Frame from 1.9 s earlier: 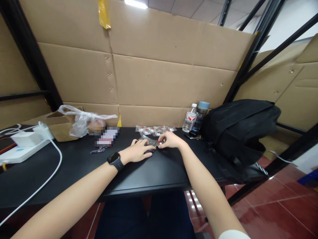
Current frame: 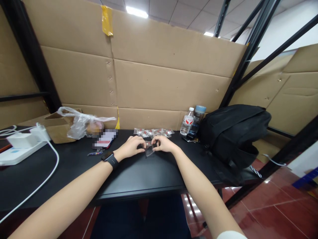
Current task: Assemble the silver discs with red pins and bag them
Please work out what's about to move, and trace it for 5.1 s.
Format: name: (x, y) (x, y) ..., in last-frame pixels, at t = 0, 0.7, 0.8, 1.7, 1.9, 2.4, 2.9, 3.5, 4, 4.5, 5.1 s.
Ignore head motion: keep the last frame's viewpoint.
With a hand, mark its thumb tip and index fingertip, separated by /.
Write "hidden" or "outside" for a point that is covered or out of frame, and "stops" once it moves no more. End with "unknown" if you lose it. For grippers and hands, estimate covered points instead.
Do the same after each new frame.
small clear plastic bag: (149, 149) (147, 140) (147, 140) (146, 142) (145, 143) (148, 145) hidden hidden hidden hidden hidden
small clear plastic bag: hidden hidden hidden hidden hidden hidden hidden hidden (156, 136) (158, 135) (155, 150)
left hand: (144, 150)/(145, 148) (141, 141)/(142, 133) (142, 142)/(144, 137) (141, 142)/(143, 142) (140, 142)/(142, 136) (144, 151)/(150, 148) (134, 143)/(135, 135) (141, 147)/(141, 138) (142, 149)/(143, 142) stops
right hand: (153, 150)/(153, 145) (152, 143)/(152, 140) (154, 144)/(151, 138) (152, 143)/(149, 142) (151, 144)/(149, 138) (153, 145)/(152, 143) (157, 148)/(156, 144) (158, 144)/(161, 134) (158, 146)/(160, 138) (158, 139)/(156, 135) (157, 137)/(157, 136)

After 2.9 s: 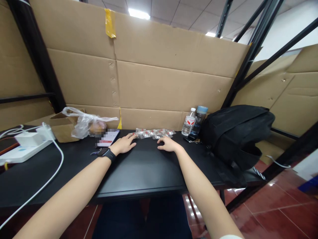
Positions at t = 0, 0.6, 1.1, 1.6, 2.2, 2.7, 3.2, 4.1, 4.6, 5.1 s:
small clear plastic bag: hidden hidden (158, 136) (159, 135) (157, 150) (153, 149) (153, 144) (156, 143) (154, 139) (151, 137)
silver disc with red pin: hidden hidden hidden hidden (156, 150) (152, 149) (153, 147) (154, 142) (147, 150) (147, 150)
left hand: (136, 143)/(137, 135) (143, 147)/(142, 138) (144, 149)/(144, 142) (144, 149)/(145, 143) (143, 149)/(144, 142) (143, 149)/(145, 143) (143, 150)/(144, 143) (143, 150)/(145, 143) (143, 149)/(145, 143) (149, 145)/(154, 143)
right hand: (158, 148)/(157, 144) (159, 145)/(162, 134) (159, 146)/(161, 138) (159, 139)/(157, 135) (159, 138)/(158, 137) (156, 154)/(151, 146) (154, 146)/(154, 145) (157, 139)/(160, 140) (160, 131)/(164, 133) (158, 132)/(161, 132)

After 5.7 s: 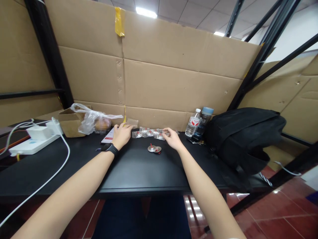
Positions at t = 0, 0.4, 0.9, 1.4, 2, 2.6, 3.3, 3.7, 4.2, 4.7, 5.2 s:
small clear plastic bag: (137, 135) (139, 134) (141, 135) (153, 138) (154, 128) (128, 127) (130, 128) stops
small clear plastic bag: hidden hidden hidden hidden hidden (162, 136) (162, 135) (165, 135) (154, 139) (157, 139) (160, 130)
left hand: (130, 130)/(136, 127) (139, 139)/(141, 133) (136, 133)/(136, 135) (150, 134)/(151, 134) (150, 138)/(152, 138) (130, 133)/(129, 134) (137, 133)/(137, 129) (147, 141)/(150, 136) (151, 144)/(153, 135) (150, 142)/(153, 135) (150, 141)/(154, 130)
right hand: (163, 134)/(162, 132) (161, 138)/(160, 135) (159, 139)/(159, 137) (156, 137)/(156, 138) (160, 132)/(158, 134) (163, 142)/(161, 137) (163, 138)/(162, 137) (167, 134)/(167, 134) (159, 134)/(158, 136) (163, 131)/(160, 134) (169, 126)/(167, 128)

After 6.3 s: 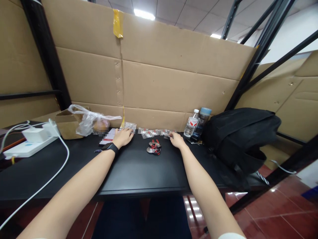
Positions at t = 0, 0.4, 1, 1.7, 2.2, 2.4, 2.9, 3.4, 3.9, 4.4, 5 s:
small clear plastic bag: (166, 134) (166, 137) (160, 131) (134, 123) (130, 128) (130, 127) (130, 127) (130, 127) (130, 127) (130, 127) hidden
small clear plastic bag: hidden hidden hidden (150, 134) (147, 133) (145, 132) (149, 131) (152, 136) (153, 135) (158, 129) (150, 129)
left hand: (133, 133)/(133, 132) (139, 132)/(140, 129) (149, 142)/(153, 132) (132, 128)/(134, 128) (134, 135)/(133, 134) (134, 134)/(133, 131) (142, 129)/(144, 130) (148, 144)/(149, 133) (149, 144)/(149, 133) (143, 144)/(148, 132) (143, 134)/(148, 132)
right hand: (171, 138)/(169, 136) (168, 134)/(167, 134) (166, 127)/(164, 129) (160, 134)/(159, 133) (151, 138)/(146, 134) (150, 136)/(146, 134) (153, 130)/(152, 127) (156, 131)/(155, 129) (157, 129)/(156, 128) (163, 123)/(161, 122) (153, 128)/(153, 124)

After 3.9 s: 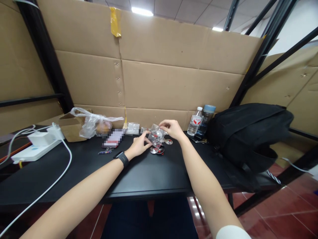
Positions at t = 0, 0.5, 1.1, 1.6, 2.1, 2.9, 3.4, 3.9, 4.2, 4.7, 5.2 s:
small clear plastic bag: (156, 135) (160, 129) (152, 130) (153, 132) (153, 132) (149, 128) (132, 127) stops
small clear plastic bag: hidden hidden hidden hidden hidden hidden (156, 132) (158, 134) (157, 129) (160, 139) (159, 139)
left hand: (152, 144)/(151, 133) (146, 144)/(150, 132) (145, 135)/(151, 132) (148, 139)/(149, 142) (149, 139)/(150, 142) (145, 134)/(146, 137) (137, 132)/(134, 133) (139, 130)/(138, 130) (146, 131)/(146, 129) (153, 142)/(153, 133) (153, 142)/(153, 135)
right hand: (160, 129)/(159, 128) (165, 122)/(164, 121) (155, 128)/(155, 124) (156, 128)/(156, 128) (158, 129)/(160, 125) (159, 132)/(156, 123) (164, 135)/(155, 133) (160, 135)/(159, 132) (159, 132)/(160, 129) (159, 134)/(160, 134) (159, 131)/(159, 131)

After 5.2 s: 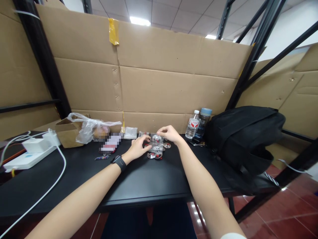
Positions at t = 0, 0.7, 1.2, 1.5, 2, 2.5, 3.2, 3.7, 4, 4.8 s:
small clear plastic bag: (157, 143) (153, 133) (141, 125) (131, 131) (130, 133) (130, 133) (130, 133) (130, 133) (130, 133) hidden
small clear plastic bag: (143, 135) (143, 135) (143, 135) (143, 135) (144, 132) (152, 138) (159, 144) (161, 133) (157, 136) (130, 132)
left hand: (151, 146)/(151, 139) (148, 143)/(152, 136) (136, 134)/(142, 132) (133, 136)/(134, 135) (135, 140)/(133, 139) (149, 139)/(151, 135) (155, 152)/(152, 138) (150, 149)/(153, 138) (150, 143)/(155, 142) (136, 141)/(136, 138)
right hand: (157, 134)/(157, 135) (157, 126)/(158, 129) (151, 127)/(150, 125) (148, 135)/(144, 131) (147, 134)/(144, 133) (155, 141)/(154, 138) (158, 137)/(159, 139) (161, 126)/(163, 129) (156, 130)/(157, 132) (171, 140)/(165, 135)

